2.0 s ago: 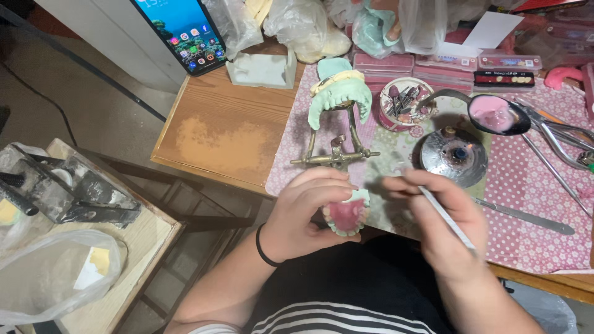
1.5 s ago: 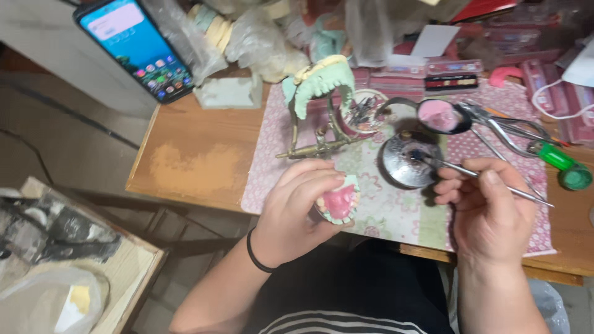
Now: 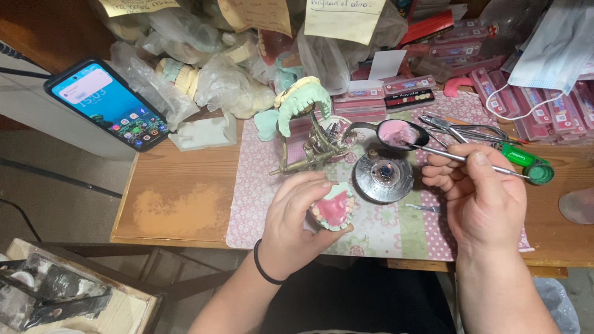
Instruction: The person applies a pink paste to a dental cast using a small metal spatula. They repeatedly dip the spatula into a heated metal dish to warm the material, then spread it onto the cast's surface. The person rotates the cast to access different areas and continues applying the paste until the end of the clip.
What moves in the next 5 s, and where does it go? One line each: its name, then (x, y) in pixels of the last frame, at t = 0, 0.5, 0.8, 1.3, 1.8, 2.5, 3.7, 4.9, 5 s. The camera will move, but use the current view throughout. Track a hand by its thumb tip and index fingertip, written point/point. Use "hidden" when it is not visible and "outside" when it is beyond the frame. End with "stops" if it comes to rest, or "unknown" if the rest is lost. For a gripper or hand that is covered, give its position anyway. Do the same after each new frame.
thin metal wax spatula: (469, 161) (444, 175) (444, 176) (412, 201) (412, 204) (412, 208) (470, 163) (461, 155) (465, 158)
right hand: (474, 153)/(454, 151) (459, 167)/(436, 168) (457, 168)/(436, 168) (426, 199)/(407, 196) (423, 205)/(407, 199) (422, 210)/(406, 202) (477, 160)/(463, 155) (475, 147)/(453, 147) (475, 152)/(451, 149)

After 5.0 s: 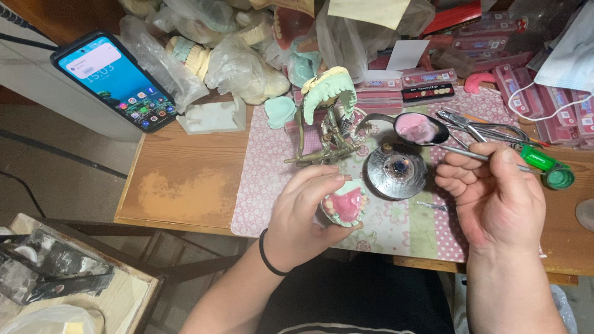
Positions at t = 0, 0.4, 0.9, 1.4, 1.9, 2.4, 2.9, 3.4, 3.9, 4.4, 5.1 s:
thin metal wax spatula: (487, 159) (460, 171) (461, 171) (425, 195) (422, 212) (426, 211) (427, 214) (414, 221) (418, 222) (425, 226) (464, 181)
right hand: (499, 153)/(473, 149) (478, 166)/(454, 164) (478, 164)/(457, 163) (439, 192)/(419, 188) (421, 212)/(403, 204) (429, 209)/(412, 201) (429, 213)/(413, 205) (415, 222)/(400, 213) (423, 223)/(406, 214) (432, 229)/(412, 221) (473, 172)/(449, 172)

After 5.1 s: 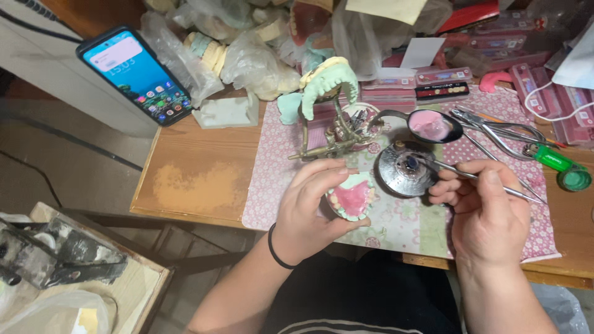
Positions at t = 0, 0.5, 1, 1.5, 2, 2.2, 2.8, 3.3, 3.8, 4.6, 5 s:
thin metal wax spatula: (479, 178) (479, 179) (479, 182) (478, 182) (476, 182) (477, 182) (467, 196) (436, 222) stops
right hand: (489, 170)/(464, 169) (488, 172)/(467, 170) (488, 174)/(465, 172) (487, 174)/(465, 173) (485, 173)/(463, 174) (486, 175)/(465, 174) (483, 191)/(458, 189) (441, 222)/(419, 217) (445, 218)/(425, 210) (446, 224)/(427, 217) (443, 223)/(421, 215)

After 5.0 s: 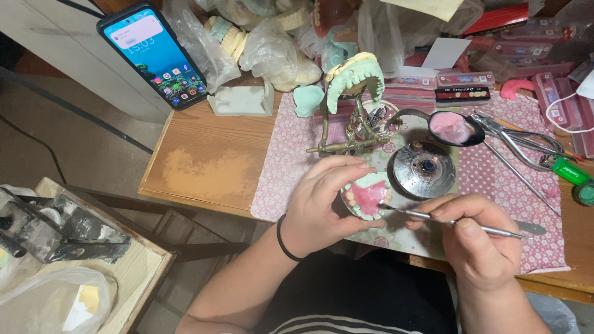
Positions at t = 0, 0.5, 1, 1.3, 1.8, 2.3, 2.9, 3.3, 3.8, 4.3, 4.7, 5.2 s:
brass articulator with green dental casts: (353, 145) (353, 145) (352, 144) (352, 145) (353, 145) (354, 145) (352, 145) (349, 146) (347, 156) (333, 166) (327, 172) (315, 166)
thin metal wax spatula: (453, 222) (454, 218) (455, 223) (463, 218) (453, 227) (450, 231) (455, 238) (483, 224) (418, 192) (413, 193) (411, 199) (475, 224)
left hand: (384, 230)/(366, 168) (384, 230)/(367, 168) (384, 229)/(365, 167) (385, 230)/(365, 168) (385, 228)/(365, 169) (386, 228)/(367, 171) (386, 230)/(365, 171) (383, 235)/(362, 170) (387, 238)/(360, 190) (365, 225)/(356, 198) (301, 200)/(301, 174) (331, 169)/(330, 145)
right hand: (462, 226)/(438, 217) (463, 225)/(442, 214) (465, 230)/(444, 220) (474, 227)/(453, 214) (459, 231)/(431, 220) (449, 231)/(426, 221) (459, 241)/(434, 230) (486, 233)/(461, 210) (355, 244)/(405, 213) (364, 235)/(409, 208) (366, 241)/(408, 213) (431, 235)/(458, 204)

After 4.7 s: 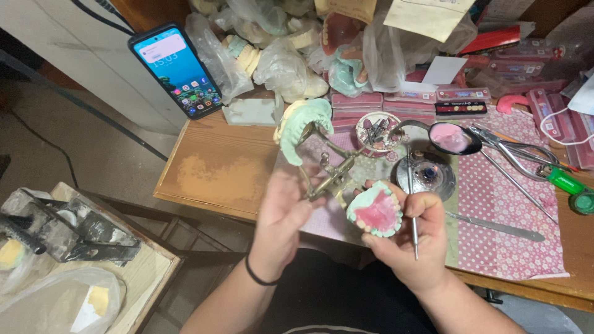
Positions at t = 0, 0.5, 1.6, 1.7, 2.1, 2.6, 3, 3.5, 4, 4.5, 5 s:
brass articulator with green dental casts: (334, 176) (322, 171) (325, 154) (326, 155) (325, 157) (323, 156) (324, 165) (329, 171) (330, 169) (316, 164) (313, 166)
thin metal wax spatula: (412, 204) (496, 222) (528, 172) (531, 173) (568, 170) (515, 180) (538, 189) stops
metal alcohol burner with wax dish: (429, 172) (429, 172) (433, 165) (432, 160) stops
curved pink wax strip: (511, 101) (511, 101) (511, 101) (511, 101) (511, 101) (511, 101) (511, 101) (505, 103) (543, 94) (508, 126) (451, 181)
left hand: (310, 200)/(310, 177) (337, 174)/(336, 152) (345, 159)/(333, 132) (346, 158)/(334, 133) (346, 160)/(336, 137) (342, 162)/(332, 138) (318, 175)/(330, 155) (335, 183)/(327, 154) (330, 183)/(313, 172) (316, 179)/(292, 170) (369, 197)/(367, 174)
right hand: (369, 242)/(409, 216) (430, 236)/(455, 207) (431, 201)/(479, 187) (440, 196)/(483, 185) (465, 218)/(499, 154) (505, 208)/(484, 193) (525, 170)/(520, 162) (492, 106)/(519, 111) (555, 85)/(582, 100) (564, 125)/(560, 110) (497, 185)/(490, 174)

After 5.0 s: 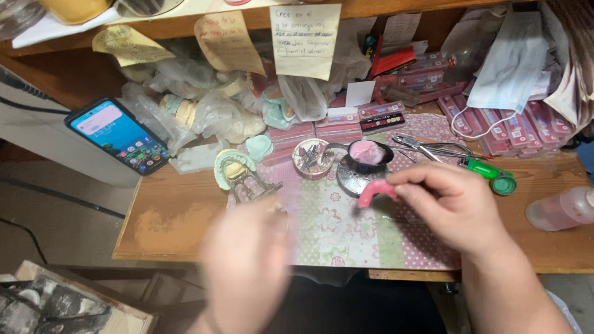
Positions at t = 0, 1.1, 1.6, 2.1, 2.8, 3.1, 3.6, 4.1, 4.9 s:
curved pink wax strip: (377, 189) (392, 216) (374, 226) (368, 212) (374, 216) (376, 218) (376, 218) (376, 213) (423, 109)
left hand: (282, 223)/(277, 203) (390, 226)/(388, 217) (375, 232)/(367, 226) (359, 222)/(365, 214) (364, 225)/(368, 218) (367, 227)/(371, 218) (367, 227)/(370, 218) (363, 222)/(371, 215) (374, 232)/(374, 224)
right hand: (397, 189)/(390, 180) (400, 196)/(396, 220) (378, 147)/(386, 146) (372, 232)/(364, 202) (396, 164)/(370, 147) (394, 170)/(374, 163) (375, 144)/(377, 145) (402, 144)/(396, 148) (437, 126)/(435, 113)

